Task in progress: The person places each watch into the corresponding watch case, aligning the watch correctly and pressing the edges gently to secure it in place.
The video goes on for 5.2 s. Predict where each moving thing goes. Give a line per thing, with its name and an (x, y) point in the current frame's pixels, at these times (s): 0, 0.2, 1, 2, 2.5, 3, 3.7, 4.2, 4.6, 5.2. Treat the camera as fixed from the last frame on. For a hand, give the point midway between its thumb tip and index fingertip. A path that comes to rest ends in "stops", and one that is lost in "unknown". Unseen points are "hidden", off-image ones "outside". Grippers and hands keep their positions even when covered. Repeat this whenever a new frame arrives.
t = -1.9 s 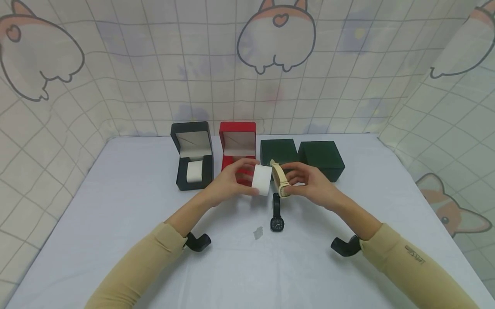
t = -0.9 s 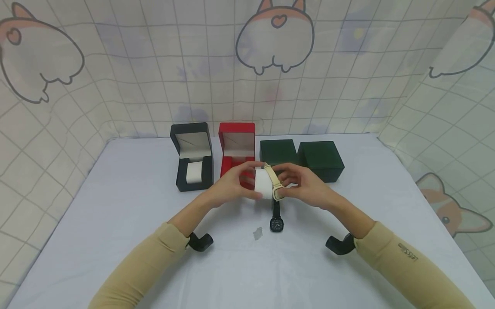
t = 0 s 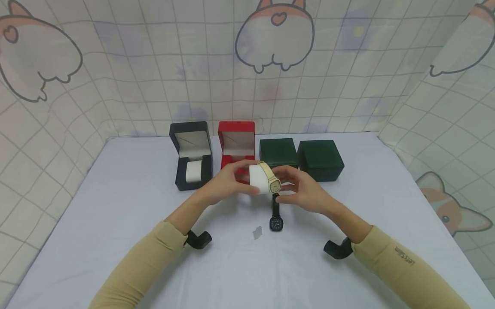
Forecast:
left hand: (258, 175) (257, 174) (255, 169) (252, 166) (252, 171) (251, 174) (254, 174) (256, 176) stops

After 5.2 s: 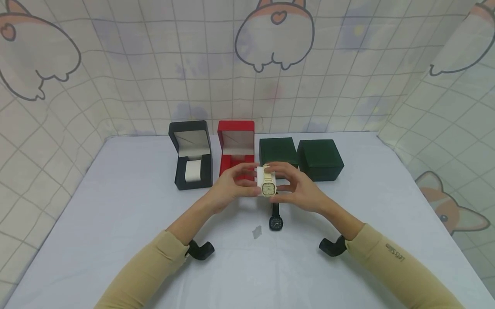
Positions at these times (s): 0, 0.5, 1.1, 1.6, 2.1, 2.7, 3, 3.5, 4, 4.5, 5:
cream wristwatch: (268, 185) (269, 184) (267, 182) (266, 181) (265, 180) (261, 180) (261, 180) (257, 179) (252, 177) (242, 171) (237, 165)
white watch pillow: (262, 179) (263, 179) (263, 179) (262, 179) (262, 179) (260, 179) (259, 178) (256, 177) (251, 177) (242, 171) (236, 166)
left hand: (258, 176) (258, 176) (258, 176) (257, 176) (256, 176) (256, 176) (256, 177) (253, 178) (249, 176) (240, 170) (234, 164)
right hand: (266, 182) (267, 182) (265, 179) (264, 177) (263, 177) (265, 177) (264, 177) (261, 176) (258, 174) (263, 176) (264, 181)

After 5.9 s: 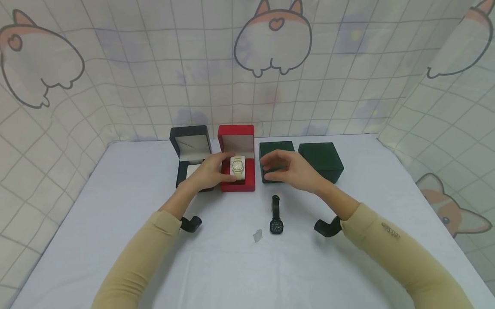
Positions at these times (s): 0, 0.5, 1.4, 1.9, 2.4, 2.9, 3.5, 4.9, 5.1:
left hand: (236, 166) (237, 167) (232, 158) (225, 136) (227, 130) (230, 131) (232, 136) (233, 144) (233, 145)
right hand: (263, 169) (260, 149) (254, 131) (246, 127) (243, 130) (243, 132) (243, 137) (243, 145) (243, 146)

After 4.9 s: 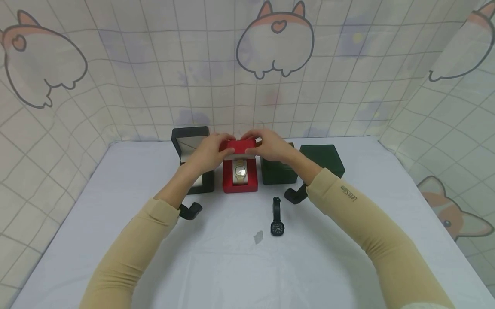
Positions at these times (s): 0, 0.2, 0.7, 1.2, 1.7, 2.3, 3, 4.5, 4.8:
left hand: (235, 146) (234, 146) (234, 150) (234, 151) (234, 153) (234, 157) (235, 165) (235, 173) (236, 174)
right hand: (244, 146) (244, 148) (244, 150) (244, 151) (244, 154) (243, 157) (244, 166) (243, 175) (245, 176)

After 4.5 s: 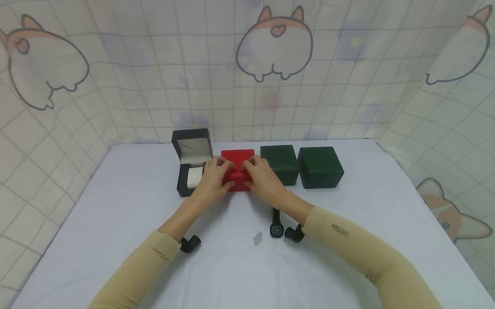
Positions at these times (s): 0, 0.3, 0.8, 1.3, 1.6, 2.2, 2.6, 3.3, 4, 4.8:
black wristwatch: (276, 221) (276, 221) (276, 221) (276, 221) (276, 221) (276, 221) (276, 220) (275, 220) (273, 216) (274, 207)
left hand: (234, 175) (235, 176) (225, 175) (214, 173) (209, 171) (204, 169) (200, 173) (196, 175) (195, 172) (193, 167)
right hand: (242, 176) (244, 178) (254, 182) (266, 190) (276, 190) (279, 206) (276, 210) (274, 218) (274, 214) (275, 204)

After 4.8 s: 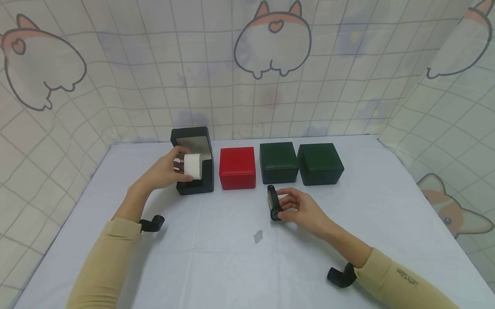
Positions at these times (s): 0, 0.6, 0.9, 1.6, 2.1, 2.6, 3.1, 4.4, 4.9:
white watch pillow: (193, 167) (200, 170) (204, 174) (222, 184) (234, 191) (242, 194) (243, 194) (242, 190) (242, 186)
black wristwatch: (274, 204) (274, 198) (274, 195) (269, 193) (264, 192) (260, 195) (257, 195) (254, 190) (255, 186)
left hand: (193, 165) (201, 169) (205, 173) (221, 182) (233, 189) (241, 191) (244, 190) (244, 185) (243, 182)
right hand: (275, 202) (275, 194) (274, 193) (270, 190) (266, 190) (261, 192) (258, 192) (253, 194) (254, 189)

